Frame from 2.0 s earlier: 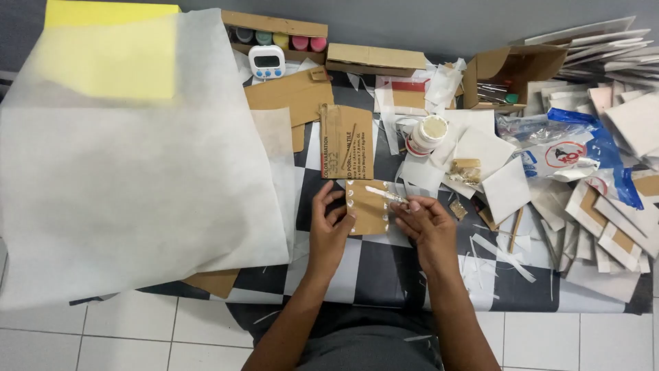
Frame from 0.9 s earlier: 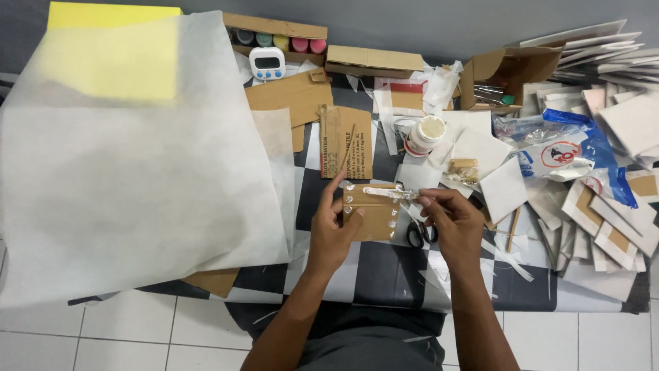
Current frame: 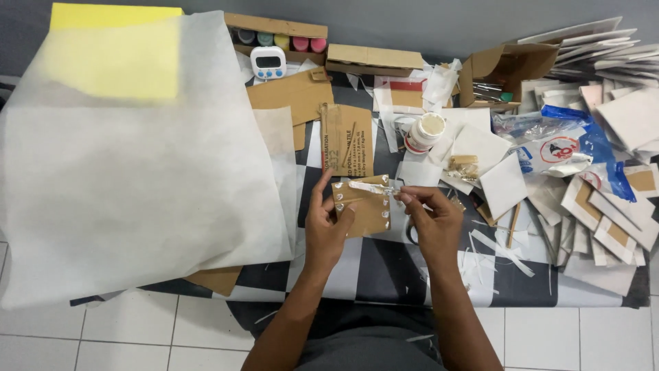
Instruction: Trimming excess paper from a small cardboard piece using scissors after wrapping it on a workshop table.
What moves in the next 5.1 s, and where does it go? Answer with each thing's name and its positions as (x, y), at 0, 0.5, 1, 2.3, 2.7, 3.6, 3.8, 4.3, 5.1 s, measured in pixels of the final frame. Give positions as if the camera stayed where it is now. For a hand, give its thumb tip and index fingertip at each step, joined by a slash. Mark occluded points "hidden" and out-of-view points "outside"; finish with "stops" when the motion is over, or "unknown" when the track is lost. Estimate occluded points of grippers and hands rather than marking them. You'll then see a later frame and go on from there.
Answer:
small square cardboard piece: (361, 206) (371, 186) (366, 182) stops
flat glue spreader stick: (378, 190) (376, 175) (382, 173) (390, 172) (411, 171) (393, 174) (408, 170) (392, 175) (412, 177)
left hand: (354, 208)/(329, 169) (361, 187)/(345, 149) (359, 185)/(343, 147) (360, 186)/(341, 150) (358, 184)/(339, 149) stops
right hand: (402, 195)/(405, 187) (396, 186)/(401, 179) (400, 182)/(404, 175) (409, 181)/(411, 176) (429, 181)/(432, 174) (413, 183)/(416, 177) (428, 180)/(430, 174) (412, 185)/(414, 180) (432, 186)/(433, 181)

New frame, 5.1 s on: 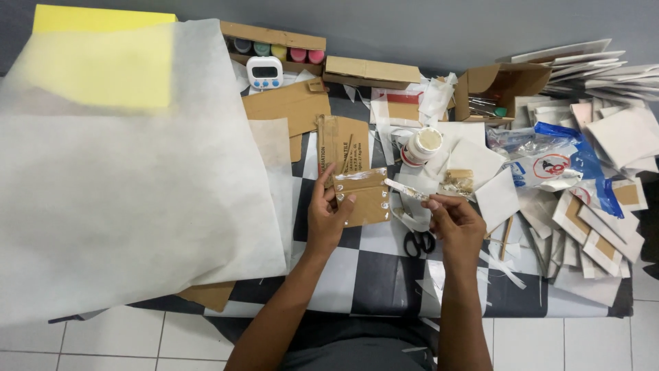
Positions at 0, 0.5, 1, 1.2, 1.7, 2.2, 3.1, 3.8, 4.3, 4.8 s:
flat glue spreader stick: (410, 192) (410, 201) (411, 192) (409, 200) (409, 214) (413, 213) (414, 211) (399, 201) (396, 206) (447, 189)
right hand: (430, 201)/(431, 196) (431, 206)/(433, 201) (433, 198)/(435, 192) (428, 204)/(431, 199) (430, 216)/(431, 209) (434, 217)/(438, 210) (437, 219)/(441, 211) (421, 212)/(424, 203) (417, 216)/(421, 207) (452, 196)/(461, 187)

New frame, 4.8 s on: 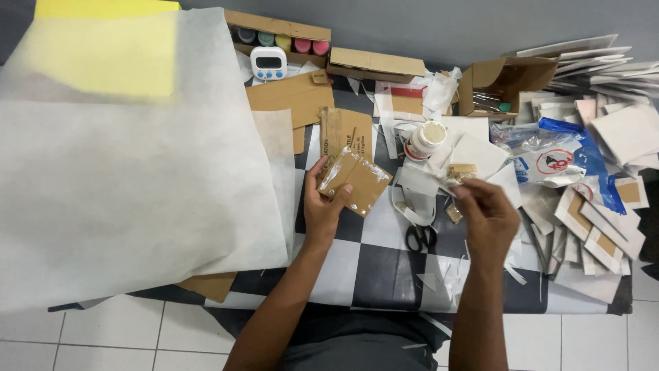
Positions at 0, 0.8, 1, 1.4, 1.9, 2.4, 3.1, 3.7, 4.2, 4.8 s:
small square cardboard piece: (354, 181) (355, 184) (354, 182) (353, 183) (352, 184) (350, 186) (352, 186) (362, 155) stops
flat glue spreader stick: (449, 181) (433, 132) (432, 130) (435, 131) (442, 127) (439, 130) (473, 161) (412, 191) (406, 182) (412, 178)
left hand: (352, 187)/(324, 157) (351, 189)/(325, 157) (350, 188)/(324, 156) (348, 188)/(322, 156) (347, 189)/(323, 157) (344, 188)/(325, 159) (347, 191)/(324, 160) (358, 161)/(329, 127) stops
right hand: (455, 189)/(464, 180) (446, 126)/(441, 129) (445, 126)/(441, 126) (442, 129)/(437, 129) (450, 123)/(446, 125) (459, 130)/(446, 123) (497, 170)/(501, 167) (432, 208)/(437, 205) (425, 196)/(427, 196) (435, 191)/(436, 185)

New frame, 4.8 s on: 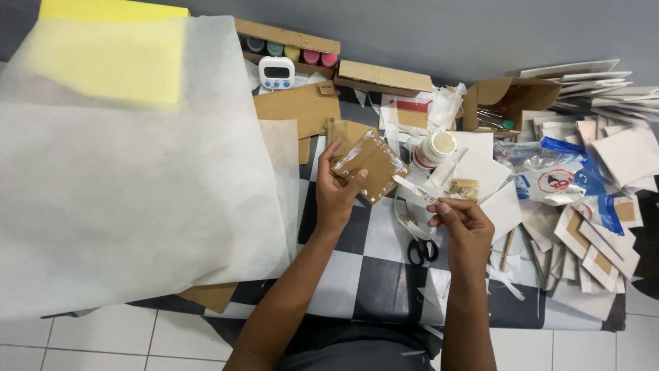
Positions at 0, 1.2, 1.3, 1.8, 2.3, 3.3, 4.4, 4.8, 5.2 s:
small square cardboard piece: (370, 167) (369, 165) (368, 165) (365, 165) (364, 166) (369, 170) (388, 201) stops
flat glue spreader stick: (417, 191) (401, 199) (401, 201) (391, 204) (388, 199) (409, 193) (394, 195) stops
left hand: (366, 172)/(338, 138) (365, 172)/(338, 139) (365, 172)/(337, 138) (363, 172)/(336, 141) (362, 173)/(335, 142) (369, 176)/(341, 142) (378, 202)/(371, 146) (379, 207)/(374, 145) (374, 207)/(375, 147)
right hand: (440, 205)/(441, 198) (422, 212)/(425, 204) (422, 214)/(425, 206) (411, 218)/(415, 211) (408, 211)/(410, 207) (428, 208)/(429, 203) (421, 203)/(420, 198) (412, 200)/(412, 197) (415, 202)/(415, 199)

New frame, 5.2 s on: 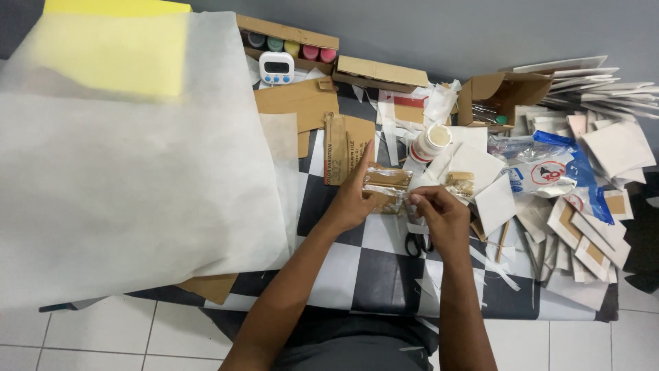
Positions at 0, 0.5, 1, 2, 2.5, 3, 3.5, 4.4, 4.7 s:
small square cardboard piece: (386, 191) (382, 191) (384, 192) (383, 189) (383, 189) (387, 190) (389, 190) (379, 177) (375, 173)
flat glue spreader stick: (389, 192) (384, 195) (388, 192) (400, 185) (408, 187) (407, 176) (407, 184) (404, 186) (391, 188)
left hand: (372, 200)/(372, 142) (375, 202)/(369, 141) (373, 199)/(368, 141) (373, 200)/(367, 144) (373, 198)/(366, 143) (375, 198)/(371, 144) (377, 198)/(372, 144) (371, 189)/(348, 141) (370, 179)/(342, 135)
right hand: (412, 195)/(412, 192) (405, 202)/(405, 199) (408, 199)/(408, 195) (421, 193)/(422, 190) (429, 195)/(429, 192) (429, 184)/(430, 180) (427, 190)/(428, 186) (422, 201)/(425, 195) (407, 208)/(405, 209)

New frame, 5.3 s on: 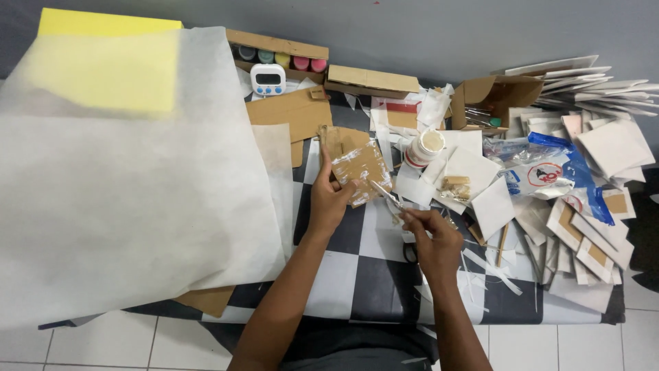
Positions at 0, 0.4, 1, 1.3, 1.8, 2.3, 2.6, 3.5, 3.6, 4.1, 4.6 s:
small square cardboard piece: (361, 173) (359, 169) (358, 170) (364, 177) (371, 215) (359, 236) (364, 230) (364, 230) (364, 230) (364, 230) hidden
flat glue spreader stick: (388, 197) (383, 195) (444, 147) (428, 135) stops
large translucent white sheet: (133, 176) (133, 176) (133, 176) (133, 176) (133, 176) (133, 176) (125, 179) (218, 191) (232, 191) (232, 179) (142, 134)
smaller translucent white sheet: (148, 216) (148, 216) (148, 216) (148, 216) (148, 216) (148, 216) (141, 218) (239, 236) (249, 236) (255, 248) (310, 164)
left hand: (357, 181)/(324, 143) (357, 180)/(319, 142) (351, 175)/(314, 133) (358, 186)/(322, 132) (366, 225)/(354, 164) (296, 189)/(279, 158) (283, 183)/(278, 152) (343, 218)/(314, 179) (353, 215)/(320, 183) (302, 208)/(310, 189) (233, 209)/(225, 193)
right hand: (407, 214)/(407, 212) (397, 210)/(396, 207) (464, 154)/(461, 153) (452, 151)/(463, 129) (375, 247)/(383, 188) (361, 266)/(370, 209) (343, 247)/(343, 207) (370, 214)/(364, 208) (356, 226)/(354, 203) (329, 255)/(327, 224) (414, 199)/(410, 202)

